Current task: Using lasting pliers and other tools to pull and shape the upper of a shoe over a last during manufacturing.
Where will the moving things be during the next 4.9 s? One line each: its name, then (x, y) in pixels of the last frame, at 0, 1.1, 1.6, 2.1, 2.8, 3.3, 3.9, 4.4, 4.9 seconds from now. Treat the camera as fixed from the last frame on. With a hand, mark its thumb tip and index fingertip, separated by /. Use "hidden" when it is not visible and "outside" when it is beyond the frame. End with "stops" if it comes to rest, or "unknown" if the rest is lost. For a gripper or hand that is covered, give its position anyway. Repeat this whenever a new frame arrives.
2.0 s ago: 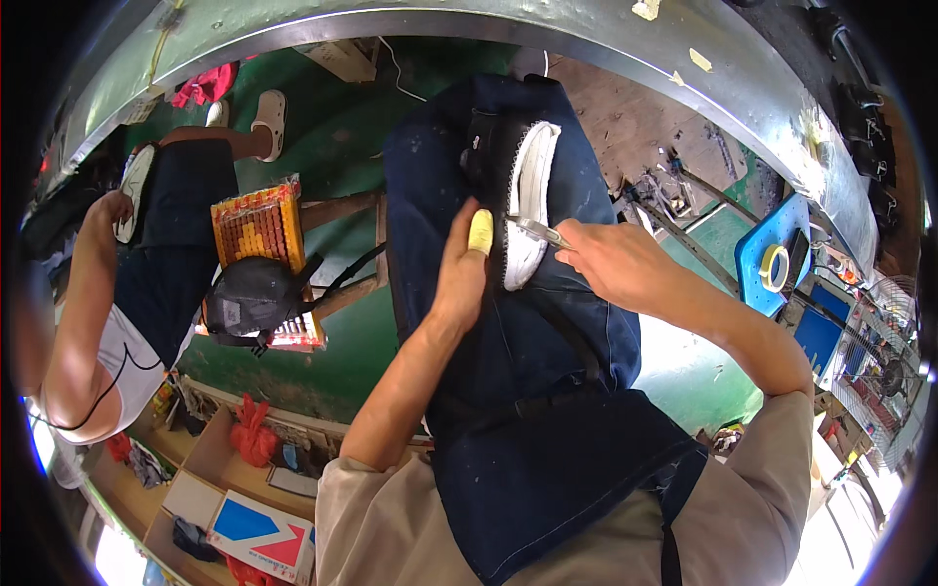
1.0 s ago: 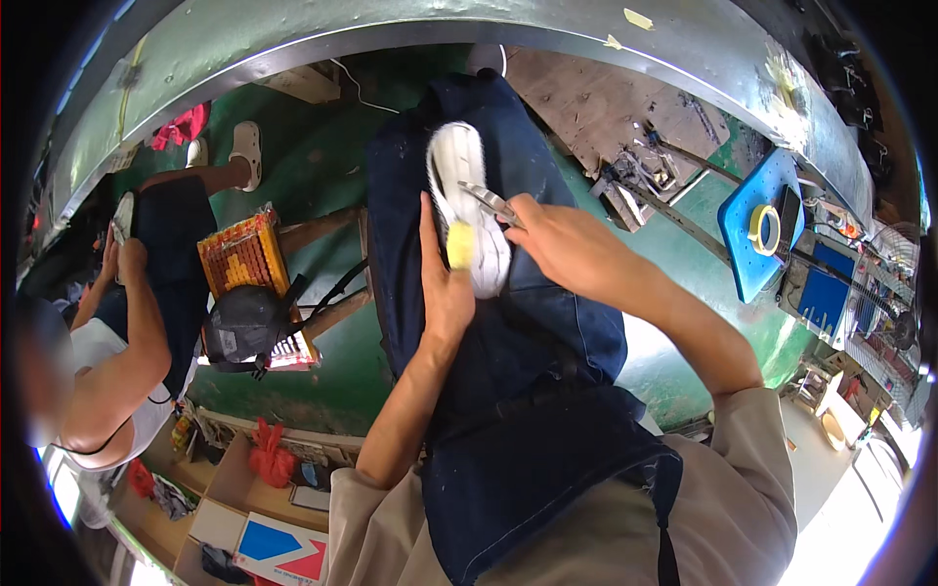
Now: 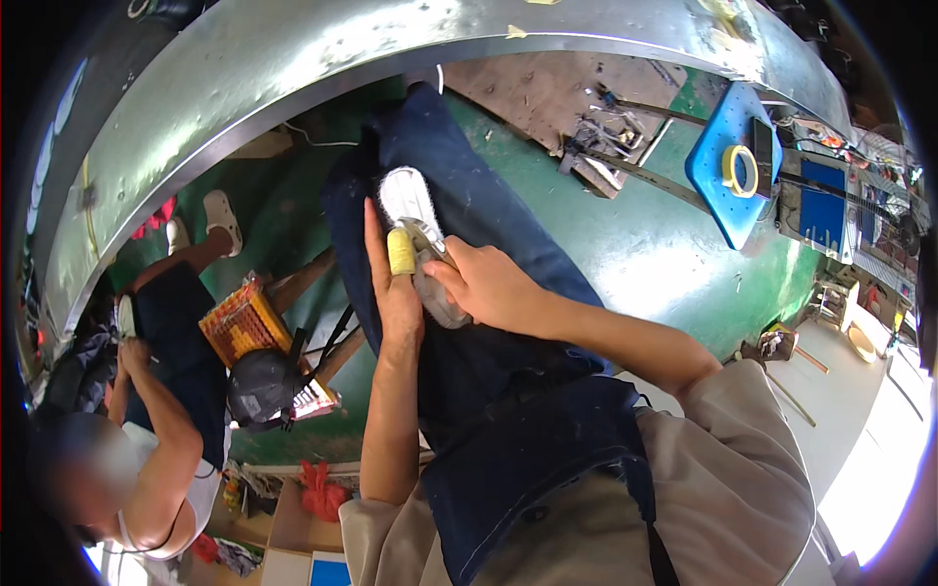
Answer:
black ankle boot with white insole: (418, 242) (433, 245) (421, 234) (410, 270) (417, 205) (386, 123) outside outside outside
metal lasting pliers: (428, 246) (417, 194) outside (512, 1) stops
left hand: (404, 243)/(371, 201) (423, 243)/(367, 183) (444, 291)/(360, 225) (382, 308)/(403, 282) (374, 235)/(386, 203) (332, 136)/(276, 116) (208, 140)/(231, 105) (203, 92)/(198, 67) (207, 94)/(200, 77)
right hand: (431, 265)/(454, 267) (431, 223)/(455, 204) (495, 21)/outside (437, 250)/(414, 220) (459, 336)/(458, 207) (475, 198)/(421, 123) unknown

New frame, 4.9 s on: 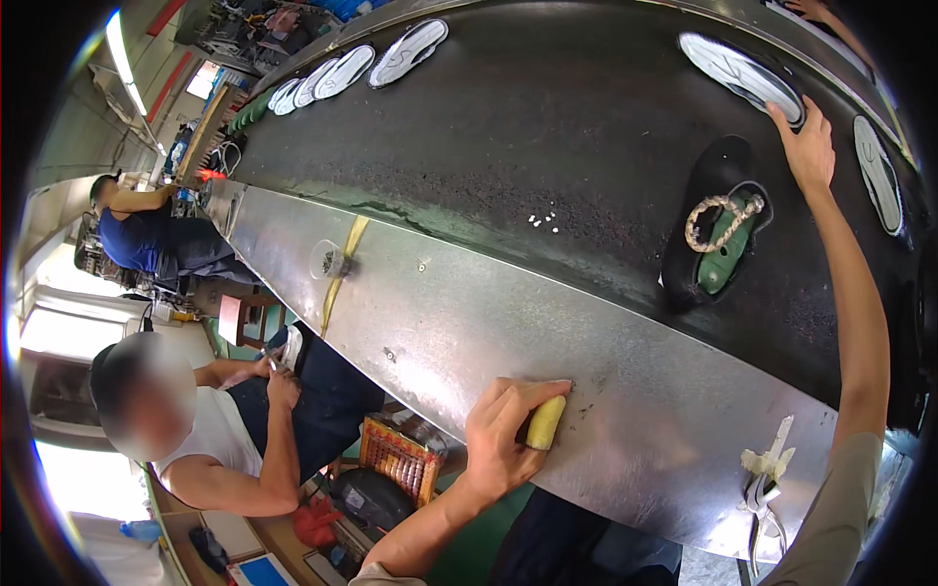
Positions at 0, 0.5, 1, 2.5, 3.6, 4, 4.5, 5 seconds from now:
metal lasting pliers: (761, 516) (761, 516) (761, 516) (761, 516) (761, 516) (767, 492) outside outside
black ankle boot with white insole: (740, 76) (785, 82) (699, 514) outside outside (564, 568) (567, 537) (582, 561)
black ankle boot with white insole: hidden (759, 88) (672, 486) (497, 363) stops
left hand: (551, 404)/(558, 387) (543, 406)/(555, 378) (593, 501)/(596, 428) (551, 579)/(608, 563) (564, 546)/(602, 543) (527, 543)/(566, 530) (537, 532)/(561, 513) (589, 548)/(575, 522)
right hand: (772, 105)/(804, 93) (799, 107)/(816, 108) (788, 525)/(787, 446) outside outside (762, 498)/(793, 472) outside outside

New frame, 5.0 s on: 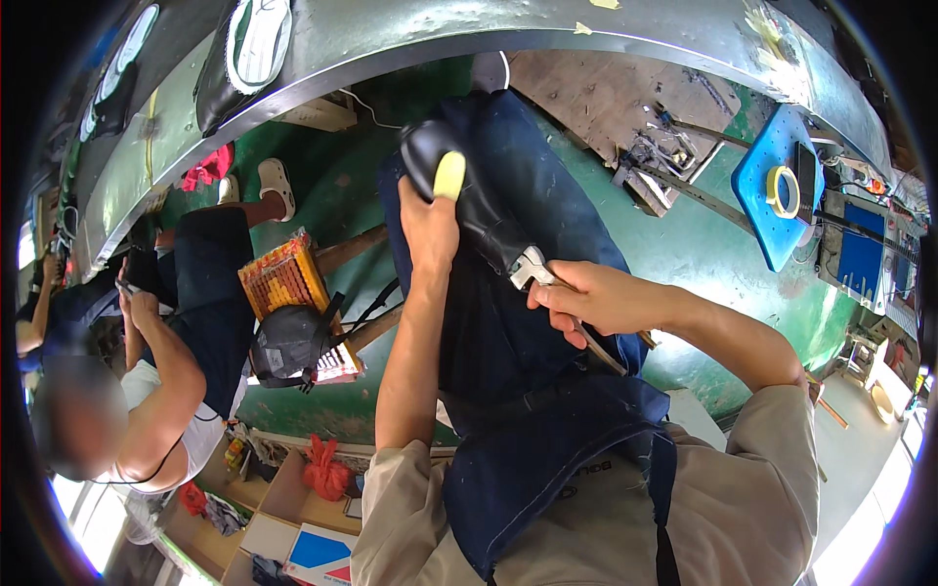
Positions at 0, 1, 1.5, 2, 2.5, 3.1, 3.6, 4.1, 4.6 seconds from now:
metal lasting pliers: (548, 286) (643, 200) (521, 132) (540, 199) (517, 186) (465, 178) (497, 175) (496, 180) (504, 160)
black ankle boot with white insole: (466, 198) (453, 186) (497, 223) (503, 225) (494, 220) (480, 216) (488, 226) (484, 223) (502, 223)
left hand: (452, 169)/(429, 171) (356, 154)/(422, 124) (480, 186)/(462, 140) (488, 189)/(475, 139) (467, 185)/(455, 135) (432, 186)/(433, 112) (436, 178)/(422, 111) (440, 192)/(413, 137) (457, 191)/(424, 128)
right hand: (540, 296)/(544, 310) (627, 208)/(610, 200) (506, 159)/(516, 137) (529, 210)/(532, 225) (508, 202)/(531, 192) (470, 175)/(491, 176) (464, 162)/(484, 191) (472, 168)/(489, 178) (463, 148)/(482, 175)

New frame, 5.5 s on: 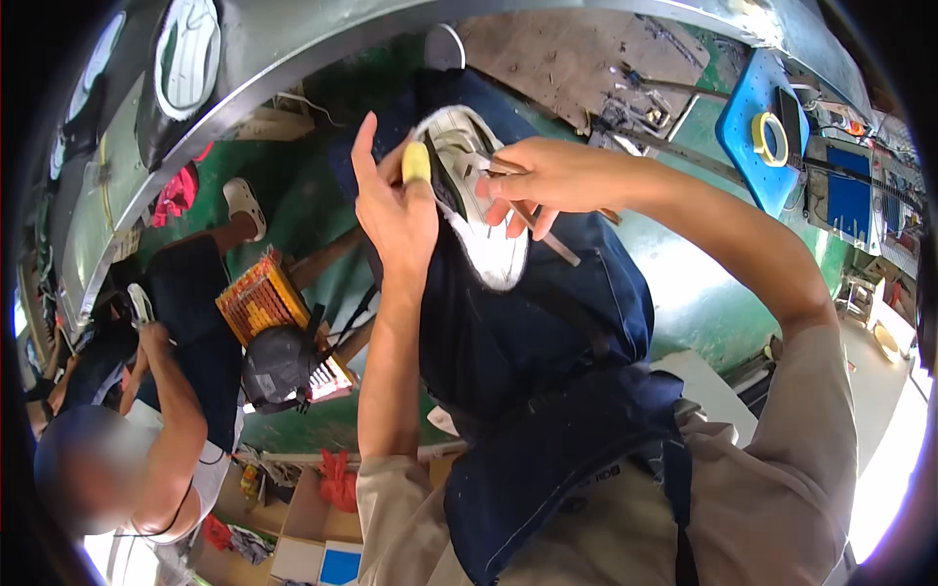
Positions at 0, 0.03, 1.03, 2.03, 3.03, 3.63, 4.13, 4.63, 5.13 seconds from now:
metal lasting pliers: (506, 183) (506, 176) (480, 188) (507, 166) (598, 105) (509, 190) (510, 185) (488, 198) (452, 170)
black ankle boot with white insole: (469, 198) (472, 198) (465, 201) (470, 213) (489, 183) (488, 170) (499, 175) (457, 177) (469, 185)
left hand: (409, 164)/(371, 118) (408, 165)/(373, 120) (373, 155)/(368, 124) (447, 163)/(436, 119) (436, 150)/(447, 132) (437, 166)/(441, 132) (449, 178)/(434, 141) (446, 199)/(423, 168) (480, 201)/(435, 170)
right hand: (488, 184)/(489, 196) (484, 183)/(485, 195) (460, 188)/(481, 191) (508, 195)/(526, 189) (566, 153)/(558, 125) (511, 202)/(536, 201) (545, 203)/(561, 180) (490, 220)/(515, 208) (477, 190)/(488, 163)

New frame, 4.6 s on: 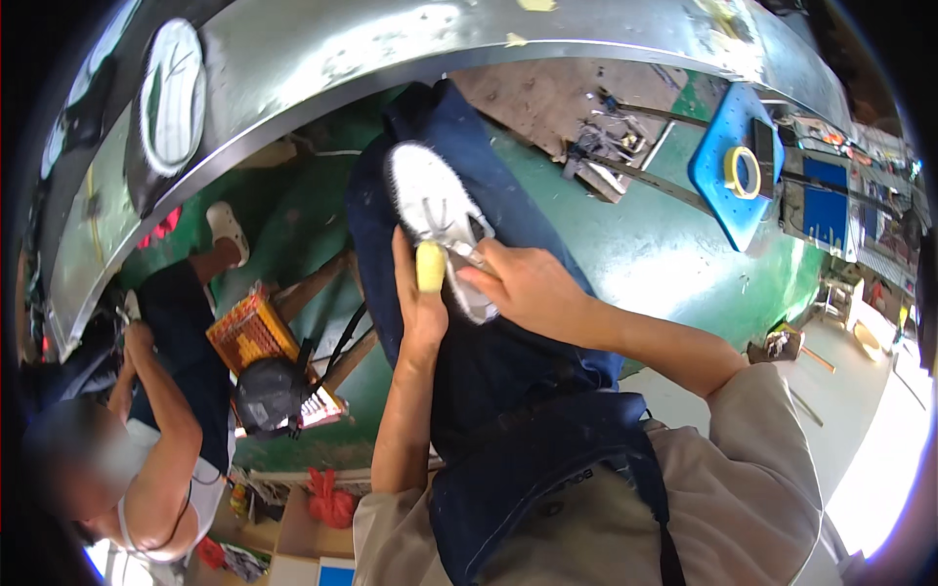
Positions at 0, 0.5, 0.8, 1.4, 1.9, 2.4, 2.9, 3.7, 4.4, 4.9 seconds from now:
metal lasting pliers: (466, 252) (432, 231) (468, 216) (520, 252) (461, 257) (472, 229) (481, 170) (494, 217) (487, 273) (489, 270)
black ankle boot with white insole: (437, 227) (448, 236) (445, 238) (448, 240) (451, 227) (451, 235) (455, 238) (453, 241) (467, 234) (468, 229)
left hand: (427, 251)/(404, 217) (458, 252)/(416, 221) (443, 263)/(393, 217) (484, 283)/(398, 235) (501, 285)/(398, 218) (416, 221)/(403, 189) (466, 231)/(425, 201) (481, 295)/(413, 248) (494, 301)/(428, 240) (507, 297)/(431, 242)
right hand: (468, 274)/(491, 260) (455, 250)/(465, 223) (489, 240)/(516, 231) (536, 290)/(554, 274) (487, 276)/(506, 256) (482, 248)/(498, 249) (488, 207)/(507, 204) (513, 228)/(515, 220) (560, 273)/(545, 260) (555, 267)/(544, 256)

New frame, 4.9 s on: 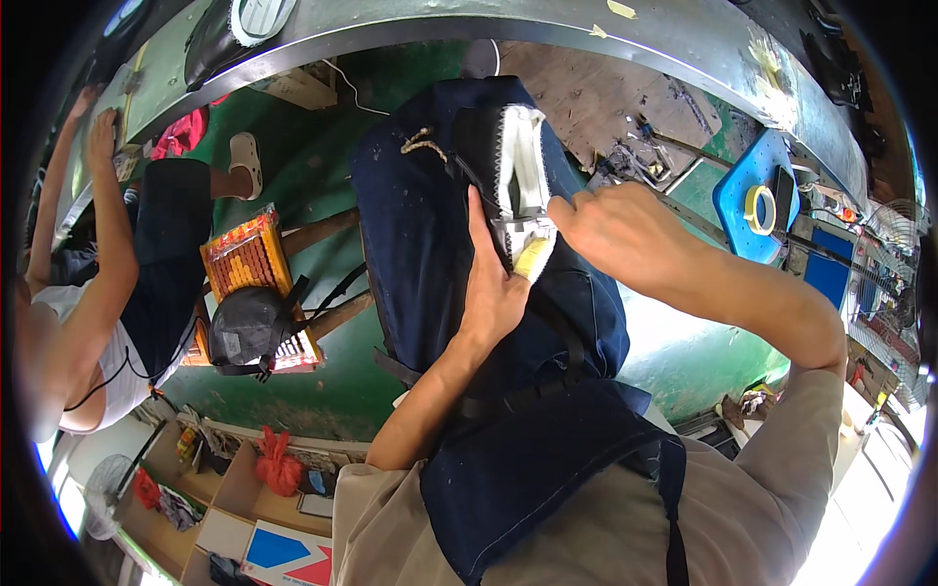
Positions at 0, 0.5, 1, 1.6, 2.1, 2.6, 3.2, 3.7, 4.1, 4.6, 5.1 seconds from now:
metal lasting pliers: (528, 224) (505, 250) (547, 268) (548, 219) (532, 216) (520, 233) (520, 197) (533, 247) (528, 203) outside (669, 5)
black ankle boot with white insole: (510, 188) (486, 215) (485, 209) (505, 239) (506, 237) (491, 229) (500, 235) (491, 235) (499, 236) (487, 236) (588, 247)
left hand: (530, 264)/(472, 191) (463, 241)/(491, 230) (488, 246)/(472, 223) (494, 305)/(471, 220) (487, 289)/(477, 213) (480, 231)/(462, 171) (486, 234)/(469, 162) (484, 216)/(456, 159) (499, 245)/(462, 167) (493, 236)/(454, 170) (502, 231)/(484, 172)
right hand: (591, 236)/(584, 221) (510, 279)/(528, 268) (544, 279)/(552, 290) (542, 246)/(559, 233) (546, 243)/(566, 228) (509, 260)/(528, 259) (517, 222)/(535, 211) (539, 274)/(560, 274) (537, 241)/(553, 225) (639, 27)/(649, 11) (632, 221)/(613, 190)

